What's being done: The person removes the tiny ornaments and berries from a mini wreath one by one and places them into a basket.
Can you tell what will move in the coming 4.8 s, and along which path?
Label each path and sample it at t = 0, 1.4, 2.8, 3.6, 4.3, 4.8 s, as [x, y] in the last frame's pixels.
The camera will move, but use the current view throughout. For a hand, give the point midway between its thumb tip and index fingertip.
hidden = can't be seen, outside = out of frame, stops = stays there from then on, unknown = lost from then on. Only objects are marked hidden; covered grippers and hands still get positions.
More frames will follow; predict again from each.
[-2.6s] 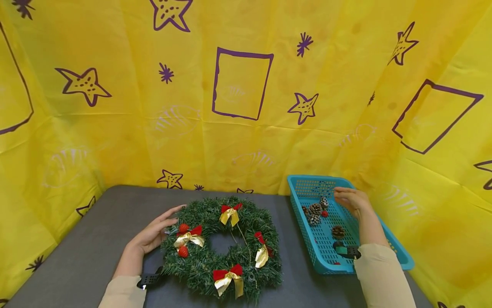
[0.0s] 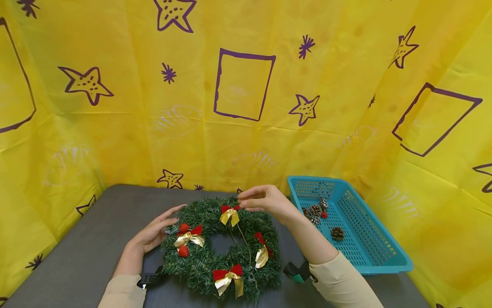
small red ball ornament: [183, 251] [183, 251] [185, 253] [187, 250] [196, 237] [209, 222]
right hand: [237, 202] [182, 241] [178, 258] [180, 254] [189, 240] [203, 224]

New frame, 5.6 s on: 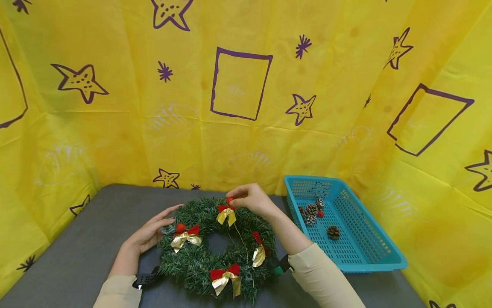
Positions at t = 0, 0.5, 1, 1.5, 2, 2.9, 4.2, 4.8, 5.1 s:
small red ball ornament: [230, 201] [249, 190] [275, 184] [297, 181] [313, 185] [329, 195] [345, 229] stops
right hand: [224, 201] [246, 190] [272, 184] [296, 180] [310, 184] [328, 194] [330, 200] [330, 195] [330, 192]

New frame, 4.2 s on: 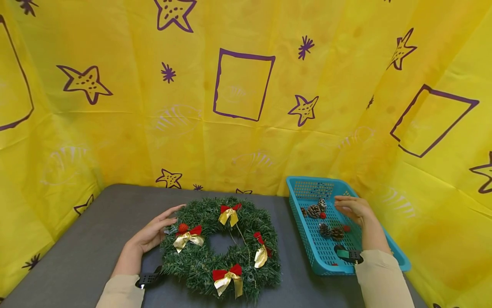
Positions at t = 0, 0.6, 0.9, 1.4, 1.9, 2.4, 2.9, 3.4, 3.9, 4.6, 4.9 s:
right hand: [333, 201] [333, 196] [332, 193] [325, 186] [316, 182] [303, 180] [286, 180] [264, 181] [239, 187] [212, 196] [197, 199]

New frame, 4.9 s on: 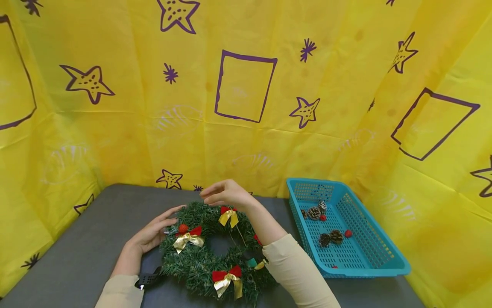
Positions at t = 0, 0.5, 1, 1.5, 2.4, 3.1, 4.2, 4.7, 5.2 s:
small red ball ornament: [183, 229] [183, 229] [183, 229] [182, 228] [184, 226] [185, 219] [205, 203] [219, 194] [241, 182]
right hand: [198, 200] [179, 213] [177, 219] [178, 228] [178, 228] [180, 220] [200, 203] [215, 193] [238, 182]

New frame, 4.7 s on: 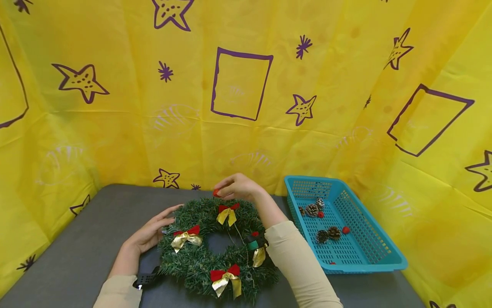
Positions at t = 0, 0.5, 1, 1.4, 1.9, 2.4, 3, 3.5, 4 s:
small red ball ornament: [217, 192] [239, 181] [255, 179] [268, 177] [283, 179] [293, 182] [304, 188] [313, 194] [317, 200]
right hand: [213, 192] [235, 180] [253, 177] [267, 176] [281, 178] [293, 181] [303, 188] [313, 194] [316, 200]

